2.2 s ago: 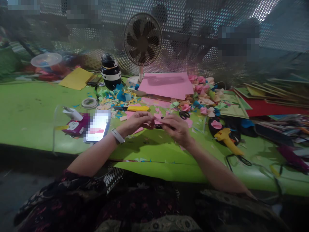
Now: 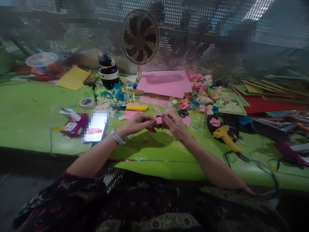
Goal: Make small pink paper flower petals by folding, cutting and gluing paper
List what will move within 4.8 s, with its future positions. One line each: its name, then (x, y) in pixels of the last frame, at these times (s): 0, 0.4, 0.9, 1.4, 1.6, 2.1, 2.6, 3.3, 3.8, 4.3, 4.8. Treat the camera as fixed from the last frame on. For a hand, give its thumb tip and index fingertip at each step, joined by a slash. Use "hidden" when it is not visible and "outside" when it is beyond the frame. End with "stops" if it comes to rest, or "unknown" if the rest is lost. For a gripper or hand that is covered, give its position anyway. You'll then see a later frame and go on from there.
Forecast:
small folded pink paper petal: (158, 121) (158, 122) (158, 121) (158, 120) (158, 120) (155, 116) (156, 116) (155, 114) (153, 112) (147, 105) (148, 106)
black-handled scissors: (182, 112) (182, 112) (182, 112) (182, 112) (182, 112) (182, 112) (181, 112) (185, 111) (200, 91) (166, 112) (161, 118)
left hand: (157, 124)/(157, 125) (160, 126)/(157, 129) (158, 124)/(155, 126) (159, 123)/(156, 124) (158, 121)/(156, 123) (156, 116)/(155, 119) (157, 117)/(155, 119) (156, 116)/(155, 118) (154, 113)/(153, 114) (149, 106)/(147, 108) (151, 108)/(149, 109)
right hand: (160, 116)/(163, 122) (157, 121)/(160, 127) (159, 121)/(162, 128) (159, 121)/(161, 128) (164, 116)/(165, 122) (185, 113)/(187, 112) (182, 114)/(185, 115) (188, 113)/(189, 115) (194, 99)/(199, 96) (167, 121)/(169, 116) (159, 128)/(164, 122)

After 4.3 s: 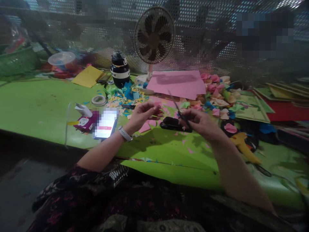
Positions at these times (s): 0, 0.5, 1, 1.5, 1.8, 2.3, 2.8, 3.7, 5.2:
small folded pink paper petal: (157, 106) (158, 106) (160, 109) (159, 108) (159, 108) (159, 108) (159, 109) (160, 110) (155, 111)
black-handled scissors: (180, 114) (174, 120) (172, 119) (172, 120) (172, 119) (172, 119) (172, 120) (174, 119) (195, 115)
right hand: (177, 124)/(180, 118) (169, 130)/(174, 124) (168, 129)/(172, 125) (167, 129)/(172, 126) (166, 128)/(172, 126) (167, 127)/(174, 127) (167, 128)/(174, 128) (169, 127)/(176, 128) (194, 117)/(198, 118)

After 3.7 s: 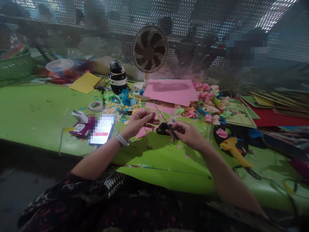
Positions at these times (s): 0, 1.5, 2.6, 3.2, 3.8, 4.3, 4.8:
small folded pink paper petal: (155, 117) (151, 117) (164, 125) (165, 125) (163, 128) stops
black-handled scissors: (168, 125) (189, 121) stops
pink paper petal cutouts: (148, 130) (148, 130) (148, 130) (148, 130) (144, 124) (158, 123) (162, 125)
left hand: (155, 114)/(153, 117) (151, 115)/(154, 112) (164, 129)/(164, 122) (150, 121)/(146, 119) (145, 126)/(139, 123) (154, 119)/(152, 115) (162, 125)/(163, 119)
right hand: (165, 132)/(172, 133) (188, 123)/(192, 123) (165, 127)/(163, 125) (165, 124)/(166, 125) (162, 127)/(163, 127) (164, 125)/(164, 122) (162, 126)/(164, 120)

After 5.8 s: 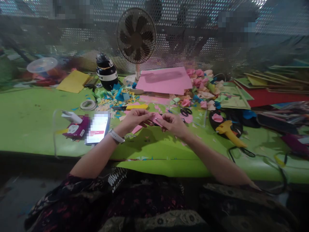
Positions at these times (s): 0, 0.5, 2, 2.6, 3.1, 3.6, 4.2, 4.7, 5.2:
small folded pink paper petal: (157, 119) (157, 118) (148, 117) (154, 123) (155, 124) (154, 122) (154, 122) (154, 121) hidden
black stapler: (155, 123) (155, 123) (155, 123) (155, 123) (165, 120) (167, 119) (167, 120) (169, 120) (162, 122)
pink paper petal cutouts: (155, 118) (156, 117) (147, 116) (153, 123) (154, 124) (153, 122) (153, 122) (153, 121) hidden
left hand: (154, 115)/(152, 118) (154, 115)/(152, 118) (145, 115)/(145, 117) (155, 123)/(152, 125) (156, 125)/(153, 127) (156, 121)/(155, 123) stops
right hand: (155, 120)/(160, 125) (155, 119)/(161, 124) (161, 113)/(167, 116) (160, 112)/(166, 115) (160, 127)/(159, 129) (164, 132)/(160, 127) (165, 130)/(160, 126) (163, 107)/(161, 107) (146, 106)/(149, 104)

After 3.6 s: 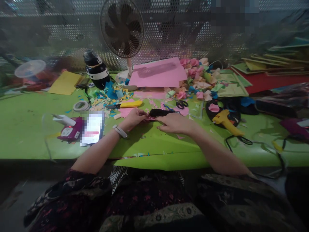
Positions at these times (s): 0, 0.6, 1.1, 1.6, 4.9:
left hand: (151, 117)/(150, 118) (150, 115)/(150, 118) (151, 115)/(150, 118) (151, 116)/(149, 118) (165, 104)/(162, 108)
right hand: (160, 127)/(156, 122) (160, 125)/(155, 121) (156, 102)/(155, 102) (140, 102)/(144, 100) unknown

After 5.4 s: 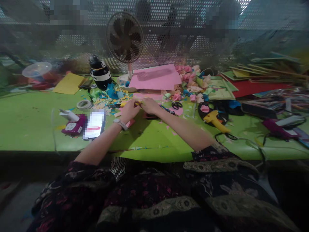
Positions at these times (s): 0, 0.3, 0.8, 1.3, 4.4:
left hand: (139, 106)/(141, 103) (145, 114)/(145, 111) (147, 117)/(146, 112) stops

